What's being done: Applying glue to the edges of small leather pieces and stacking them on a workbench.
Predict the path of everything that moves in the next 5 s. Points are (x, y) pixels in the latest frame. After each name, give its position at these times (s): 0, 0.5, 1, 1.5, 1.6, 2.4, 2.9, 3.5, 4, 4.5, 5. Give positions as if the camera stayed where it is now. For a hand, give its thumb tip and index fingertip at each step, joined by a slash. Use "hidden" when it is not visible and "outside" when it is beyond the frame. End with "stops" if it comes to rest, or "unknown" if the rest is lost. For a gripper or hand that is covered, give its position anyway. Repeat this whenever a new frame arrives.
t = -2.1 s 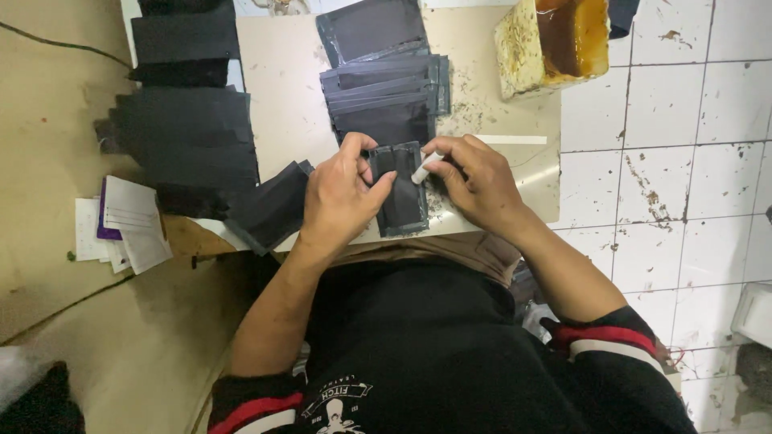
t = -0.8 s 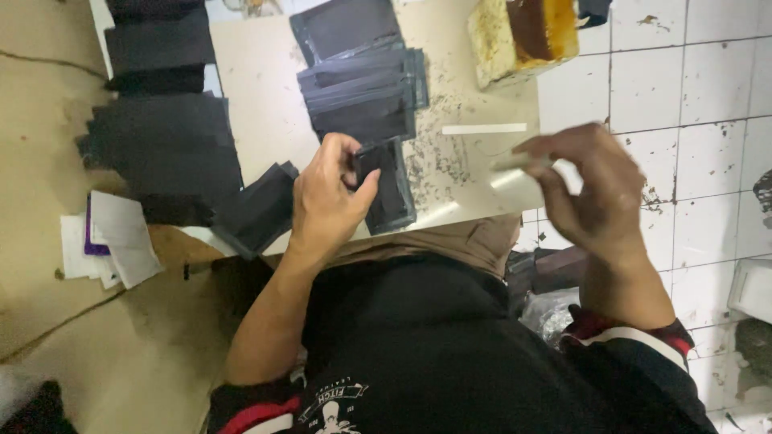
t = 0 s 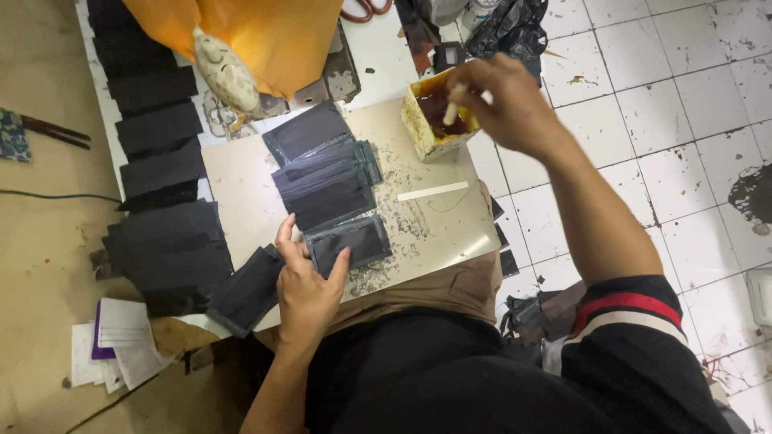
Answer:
white glue applicator stick: (455, 105) (419, 217) (383, 210) (387, 233) (388, 240) (397, 221) (403, 208) (388, 211) (390, 214) (464, 100) (434, 97)
black rectangular leather piece: (347, 245) (350, 244) (350, 245) (350, 245) (350, 245) (350, 244) (304, 231) (244, 155) stops
black rectangular leather piece: (246, 291) (246, 291) (246, 291) (246, 291) (246, 291) (246, 291) (246, 291) (246, 291) (246, 291) (246, 291) (269, 286)
left hand: (344, 253)/(292, 219) (352, 245)/(294, 215) (353, 245)/(294, 212) (353, 245)/(297, 215) (352, 247)/(296, 217) (353, 246)/(296, 215) (293, 232)/(218, 215) (233, 134)/(190, 98) (240, 211)/(217, 191) (272, 280)/(252, 259) (257, 284)/(259, 274)
right hand: (455, 97)/(452, 95) (421, 217)/(412, 202) (384, 205)/(383, 197) (388, 231)/(384, 221) (388, 240)/(385, 232) (376, 255)/(378, 249) (414, 211)/(418, 201) (397, 211)/(396, 200) (394, 217)/(391, 206) (473, 94)/(469, 87) (434, 98)/(433, 101)

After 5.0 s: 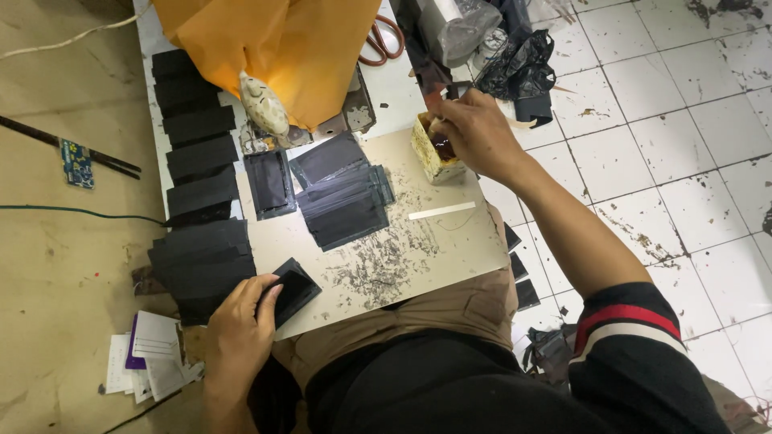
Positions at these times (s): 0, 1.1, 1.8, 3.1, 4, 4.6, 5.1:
white glue applicator stick: (437, 124) (418, 236) (382, 229) (461, 148) (445, 197) (381, 215) (388, 242)
black rectangular leather piece: (287, 293) (356, 268) (359, 267) (362, 261) (370, 258) stops
left hand: (276, 292)/(278, 282) (363, 255)/(356, 248) (361, 256)/(355, 249) (349, 248)/(350, 250) (360, 250)/(345, 235) stops
right hand: (437, 125)/(435, 128) (415, 241)/(407, 229) (385, 225)/(382, 219) (469, 141)/(471, 136) (448, 187)/(443, 188) (383, 211)/(378, 204) (387, 239)/(384, 233)

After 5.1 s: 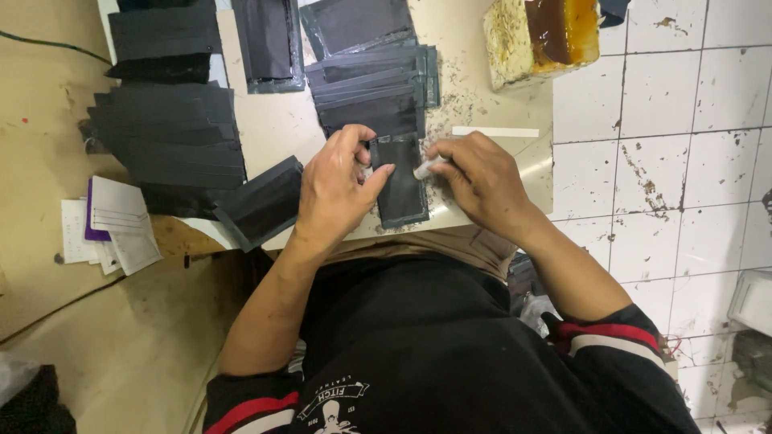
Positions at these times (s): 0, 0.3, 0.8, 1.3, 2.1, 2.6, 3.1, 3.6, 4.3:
white glue applicator stick: (429, 168) (431, 199) (518, 175) (572, 11) (471, 174) (436, 146) (434, 185) (428, 195) (485, 150)
black rectangular leather piece: (399, 181) (399, 181) (399, 182) (385, 167) (384, 179) (386, 177) (385, 177) (386, 178) (380, 138)
left hand: (387, 174)/(372, 140) (388, 174)/(373, 142) (387, 173)/(372, 140) (372, 183)/(340, 150) (386, 188)/(323, 133) (386, 189)/(326, 131) (386, 188)/(329, 132) (387, 184)/(330, 126) (366, 120)/(282, 66)
right hand: (430, 163)/(427, 154) (432, 203)/(429, 193) (539, 175)/(529, 165) (573, 9)/(566, 5) (475, 174)/(474, 157) (440, 142)/(439, 131) (434, 183)/(433, 172) (427, 200)/(423, 187) (496, 155)/(505, 142)

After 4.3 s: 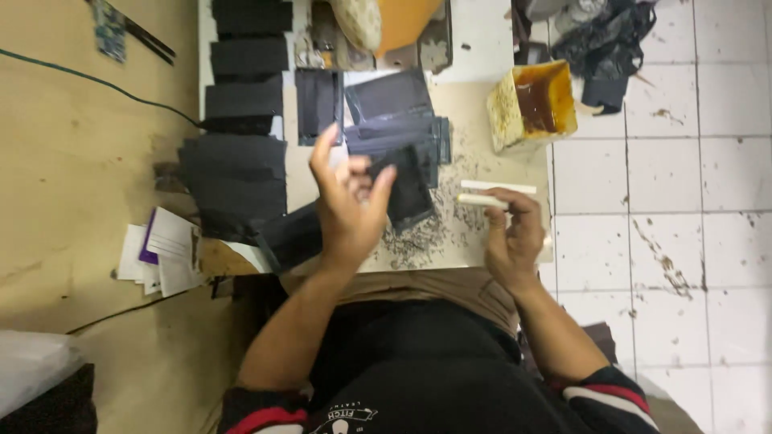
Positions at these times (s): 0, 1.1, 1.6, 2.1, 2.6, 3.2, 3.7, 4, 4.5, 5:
white glue applicator stick: (482, 200) (542, 93) (562, 104) (557, 159) (462, 203) (435, 199) (435, 216) (436, 231) (429, 201) (430, 225)
black rectangular leather piece: (398, 187) (377, 107) stops
black rectangular leather piece: (293, 236) (293, 236) (293, 236) (319, 232) (396, 234) stops
left hand: (387, 172)/(329, 130) (319, 239)/(302, 210) (321, 238)/(302, 208) (319, 237)/(303, 217) (400, 224)/(402, 216) (402, 223)/(397, 213) stops
right hand: (492, 204)/(500, 195) (547, 93)/(544, 83) (568, 89)/(562, 85) (560, 148)/(545, 140) (471, 201)/(470, 185) (443, 197)/(441, 189) (438, 212)/(437, 201) (437, 228)/(435, 219) (431, 197)/(429, 190) (431, 224)/(430, 215)

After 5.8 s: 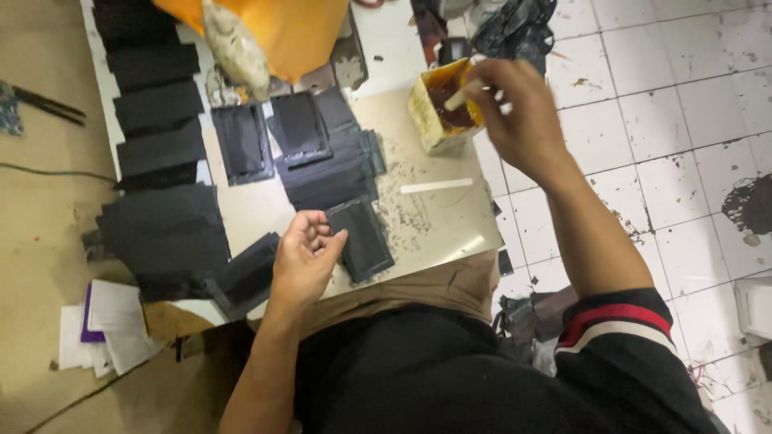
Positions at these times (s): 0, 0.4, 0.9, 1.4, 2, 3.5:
white glue applicator stick: (463, 95) (449, 100) (405, 201) (372, 192) (383, 235) (474, 99)
left hand: (342, 232)/(329, 225) (345, 230)/(333, 208) (353, 235)/(336, 209) (349, 235)/(335, 209) (349, 235)/(334, 210) (343, 249)/(293, 212)
right hand: (475, 88)/(470, 84) (453, 87)/(446, 86) (412, 197)/(404, 181) (375, 185)/(371, 179) (386, 234)/(381, 228) (480, 87)/(478, 82)

